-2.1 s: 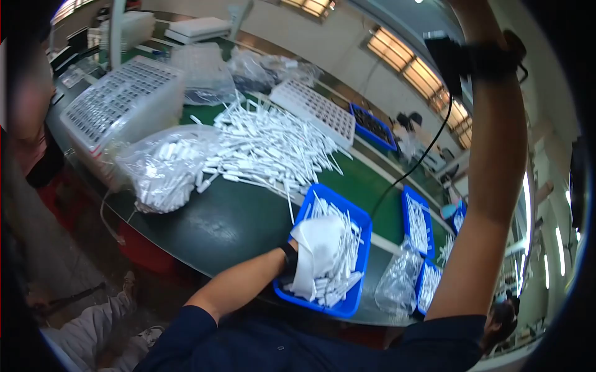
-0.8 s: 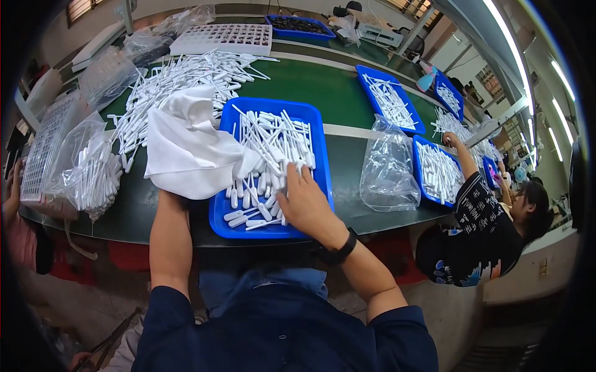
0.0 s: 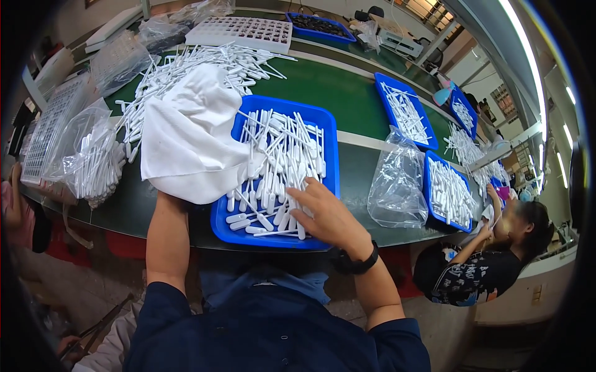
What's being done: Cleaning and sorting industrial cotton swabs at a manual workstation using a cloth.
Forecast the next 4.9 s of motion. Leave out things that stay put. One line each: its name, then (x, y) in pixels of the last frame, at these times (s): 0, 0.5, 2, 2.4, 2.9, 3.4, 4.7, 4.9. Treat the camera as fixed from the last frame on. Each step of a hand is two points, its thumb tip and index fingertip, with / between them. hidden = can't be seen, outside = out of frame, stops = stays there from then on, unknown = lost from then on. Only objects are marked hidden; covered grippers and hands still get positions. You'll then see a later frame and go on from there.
white cloth: (191, 139) (195, 156) (223, 162) (238, 156) (247, 168) (251, 158) (244, 178) (245, 177)
white cotton swab: hidden hidden hidden (256, 128) (261, 124) (264, 122) (299, 131) (297, 132)
left hand: (202, 135)/(176, 104) (211, 134)/(182, 102) (259, 183)/(260, 152) (264, 160)/(264, 128) (280, 175)/(283, 158) (260, 154)/(264, 134) (275, 164)/(271, 155) (261, 143)/(273, 153)
right hand: (297, 210)/(292, 189) (331, 139)/(326, 135) (228, 72)/(236, 70) (273, 147)/(278, 147) (268, 158)/(267, 163) (269, 162)/(265, 155) (298, 131)/(286, 136) (297, 132)/(285, 137)

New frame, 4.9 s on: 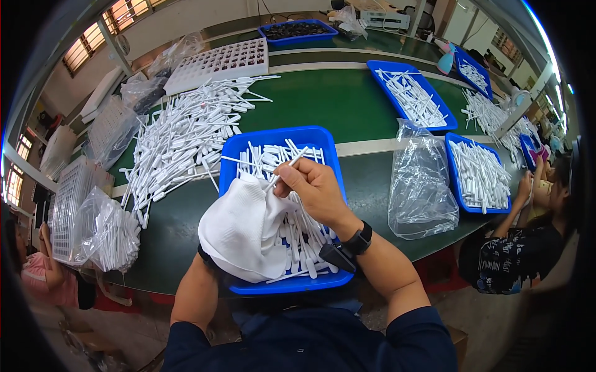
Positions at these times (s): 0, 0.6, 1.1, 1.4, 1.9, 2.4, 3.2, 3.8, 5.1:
white cloth: (244, 230) (241, 228) (252, 235) (254, 235) (262, 231) (250, 225) (232, 216) (233, 208) (276, 215)
white cotton swab: (286, 168) (297, 168) (330, 146) hidden hidden hidden hidden hidden hidden
white cotton swab: hidden hidden hidden hidden hidden (213, 123) (278, 199) (268, 202) (300, 161)
left hand: (250, 192)/(267, 196) (286, 219)/(274, 190) (280, 231)/(280, 212) (290, 233)/(296, 220) (285, 222)/(296, 201) (268, 214)/(261, 204) (236, 193)/(230, 182) (247, 193)/(236, 178) (282, 193)/(294, 179)
right hand: (284, 170)/(276, 176) (296, 167)/(294, 168) (335, 120)/(334, 127) (267, 145)/(272, 139) (218, 157)/(224, 151) (212, 129)/(216, 123) (276, 208)/(272, 200) (269, 218)/(268, 212) (297, 153)/(289, 169)

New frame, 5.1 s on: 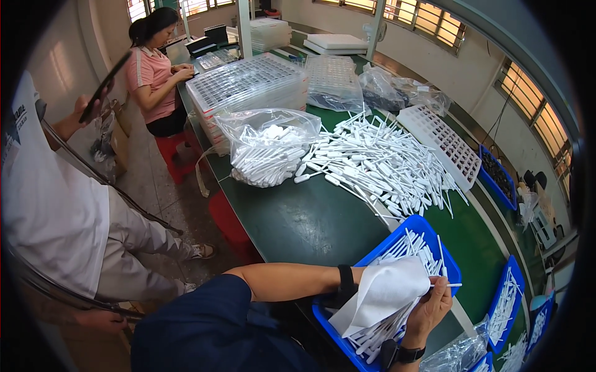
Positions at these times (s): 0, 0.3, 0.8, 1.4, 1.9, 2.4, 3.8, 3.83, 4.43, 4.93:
white cloth: (384, 293) (381, 295) (395, 283) (367, 275) (364, 284) (375, 289) (380, 279) (380, 278) (381, 293) (369, 275)
white cotton swab: (440, 286) (438, 287) (437, 274) (424, 270) (428, 278) (430, 278) hidden hidden hidden hidden
white cotton swab: hidden hidden hidden hidden hidden hidden (453, 194) (452, 196) (434, 273) (414, 253)
left hand: (407, 287)/(419, 287) (407, 303)/(419, 298) (420, 299)/(421, 288) (392, 282)/(403, 278) (390, 285)/(400, 276) (401, 294)/(412, 283) (413, 306)/(425, 294) (414, 307)/(426, 294) (407, 305)/(417, 301) (390, 283)/(403, 264)
right hand: (445, 279)/(428, 281) (437, 279)/(423, 284) (442, 271)/(427, 271) (431, 264)/(419, 265) (432, 272)/(418, 271) (434, 273)/(420, 271) (458, 205)/(461, 206) (463, 205)/(466, 206) (454, 264)/(448, 263) (394, 286)/(394, 279)

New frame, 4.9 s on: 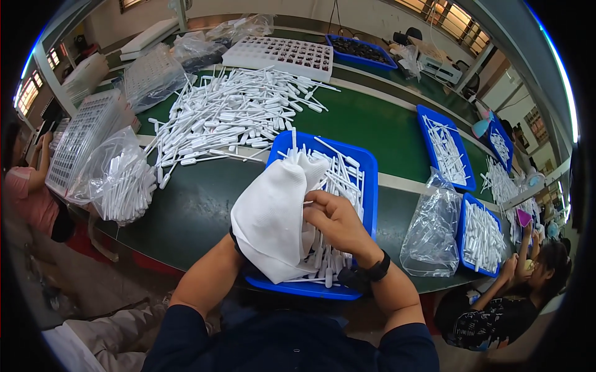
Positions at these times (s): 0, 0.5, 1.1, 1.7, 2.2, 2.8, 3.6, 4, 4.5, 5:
white cloth: (273, 217) (275, 216) (282, 217) (283, 236) (282, 229) (286, 228) (293, 225) (291, 226) (267, 205) (273, 215)
white cotton swab: (298, 167) (296, 165) (305, 168) (333, 188) (339, 183) (343, 182) hidden hidden hidden hidden
white cotton swab: hidden hidden hidden hidden hidden hidden hidden hidden (297, 95) (308, 191)
left hand: (296, 209)/(298, 183) (297, 213)/(299, 189) (285, 207)/(293, 185) (299, 230)/(313, 204) (311, 232)/(317, 202) (313, 213)/(321, 189) (307, 218)/(321, 195) (309, 212)/(321, 182) (293, 190)/(290, 158) (288, 201)/(306, 187)
right hand: (303, 209)/(301, 202) (300, 214)/(296, 203) (304, 221)/(300, 212) (326, 191)/(316, 190) (334, 181)/(319, 187) (338, 179)/(322, 185) (314, 139)/(315, 136) (268, 105)/(272, 104) (300, 108)/(295, 105) (307, 206)/(300, 199)

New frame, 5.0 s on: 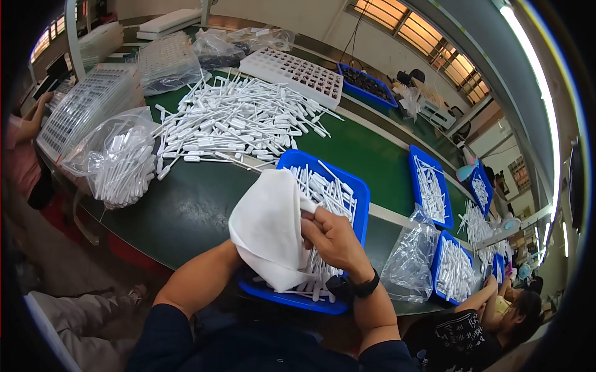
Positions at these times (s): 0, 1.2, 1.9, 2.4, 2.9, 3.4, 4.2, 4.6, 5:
white cloth: (268, 228) (291, 236) (282, 226) (277, 228) (261, 209) (262, 206) (272, 230) (265, 212) (277, 217)
white cotton swab: (307, 210) (333, 225) (333, 204) (316, 217) (298, 230) (314, 225) (322, 228) (325, 229) hidden
left hand: (286, 217)/(303, 207) (323, 232)/(339, 199) (302, 221)/(305, 197) (293, 223)/(298, 204) (242, 208)/(253, 185) (270, 200)/(258, 171) (285, 228)/(286, 206) (297, 210)/(287, 170) (302, 212)/(296, 181)
right hand: (304, 225)/(298, 216) (314, 227)/(310, 218) (338, 221)/(339, 208) (312, 232)/(305, 223) (303, 241)/(296, 232) (313, 234)/(309, 227) (302, 245)/(298, 236) (330, 232)/(337, 230) (323, 120)/(335, 122)

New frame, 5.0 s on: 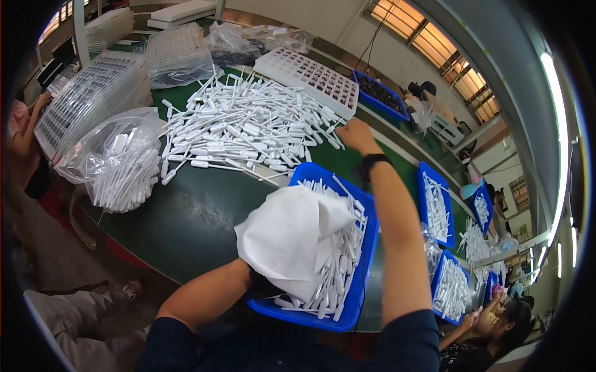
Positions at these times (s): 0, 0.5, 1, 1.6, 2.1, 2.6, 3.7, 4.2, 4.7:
white cloth: (291, 237) (286, 237) (284, 233) (282, 241) (295, 263) (304, 271) (300, 264) (291, 265) (298, 262)
white cotton swab: (335, 124) (345, 123) (314, 241) (309, 235) (344, 231) (367, 245) (365, 233) (368, 183) (371, 209)
left hand: (317, 233)/(313, 202) (331, 224)/(324, 205) (306, 241)/(309, 220) (300, 239)/(307, 216) (314, 252)/(317, 226) (348, 269)/(350, 259) (325, 259)/(334, 240) (325, 266)/(328, 257) (308, 278)/(319, 266)
right hand: (335, 131)/(346, 134) (348, 136)/(352, 143) (323, 250)/(312, 246) (320, 249)/(314, 244) (347, 240)/(337, 238) (369, 233)/(360, 237) (382, 227)/(368, 228) (350, 185)/(351, 185) (374, 181)/(384, 182)

